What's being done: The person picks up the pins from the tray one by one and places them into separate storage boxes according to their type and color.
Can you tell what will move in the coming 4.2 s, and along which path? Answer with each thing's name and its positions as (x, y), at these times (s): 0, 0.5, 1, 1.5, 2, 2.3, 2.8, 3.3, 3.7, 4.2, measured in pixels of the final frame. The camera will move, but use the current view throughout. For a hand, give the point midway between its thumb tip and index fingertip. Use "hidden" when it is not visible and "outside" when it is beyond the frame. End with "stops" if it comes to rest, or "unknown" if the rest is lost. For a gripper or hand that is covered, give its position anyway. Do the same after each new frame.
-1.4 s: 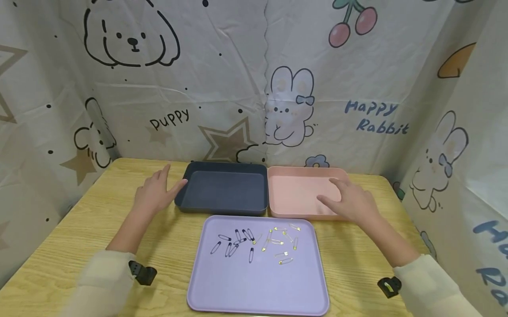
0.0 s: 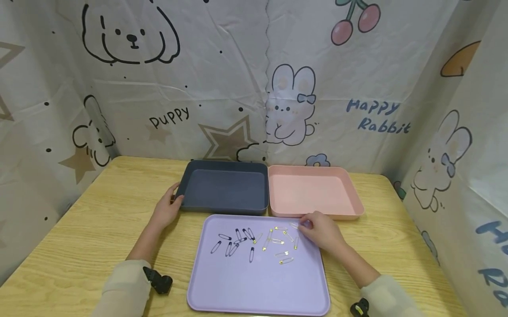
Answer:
gold safety pin: (295, 226) (295, 225) (291, 221) (271, 207) (251, 194) (241, 188) (225, 186) (218, 189) (219, 192) (220, 201)
right hand: (298, 224) (297, 226) (294, 223) (275, 208) (255, 196) (246, 190) (229, 188) (222, 191) (223, 193) (228, 192)

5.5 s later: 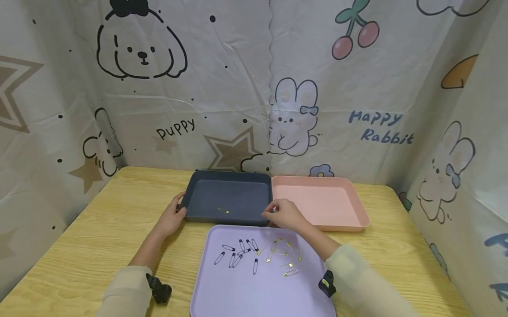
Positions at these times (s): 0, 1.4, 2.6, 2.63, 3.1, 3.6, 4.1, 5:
gold safety pin: (299, 255) (299, 255) (303, 255) (303, 255) (299, 250) (298, 248) (293, 235) (271, 208)
right hand: (263, 213) (303, 242) (299, 246) (299, 247) (300, 247) (300, 244) (294, 233) (274, 210)

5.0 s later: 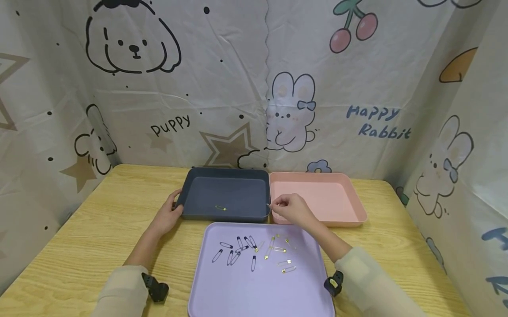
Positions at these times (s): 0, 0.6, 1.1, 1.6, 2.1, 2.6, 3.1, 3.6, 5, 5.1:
gold safety pin: (269, 205) (249, 190) (243, 184) (237, 186) (234, 193) (235, 198) (239, 199) stops
right hand: (271, 207) (251, 191) (245, 186) (239, 187) (235, 193) (238, 193) (243, 193) (249, 196) (286, 222) (288, 223)

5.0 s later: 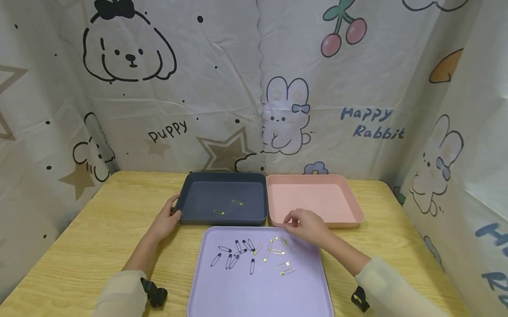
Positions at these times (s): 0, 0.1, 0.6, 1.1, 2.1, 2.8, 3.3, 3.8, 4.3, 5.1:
gold safety pin: (287, 245) (287, 245) (287, 245) (288, 242) (289, 245) (285, 234) (278, 222) (271, 212) (265, 203) (257, 192)
right hand: (283, 224) (285, 225) (287, 238) (289, 242) (291, 243) (289, 232) (282, 220) (276, 212) (269, 202) (260, 192)

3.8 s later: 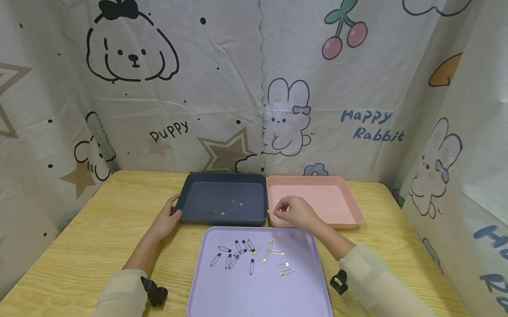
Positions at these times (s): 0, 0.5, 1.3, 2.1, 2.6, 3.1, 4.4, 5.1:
gold safety pin: (271, 212) (265, 203) (258, 192) (253, 191) (251, 191) (247, 190) (250, 198) (250, 198)
right hand: (276, 212) (269, 203) (261, 192) (256, 191) (253, 191) (250, 190) (251, 191) (258, 197)

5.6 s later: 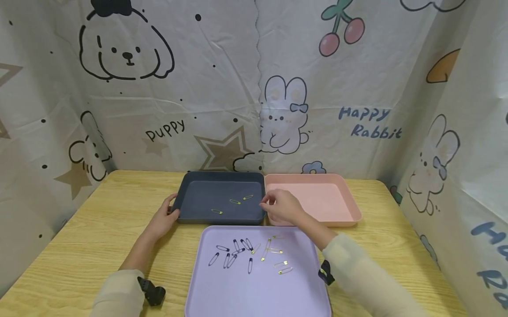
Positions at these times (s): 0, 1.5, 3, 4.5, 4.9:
gold safety pin: (285, 270) (285, 271) (281, 259) (259, 218) (246, 207)
right hand: (261, 204) (287, 265) (286, 256) (264, 217) (251, 207)

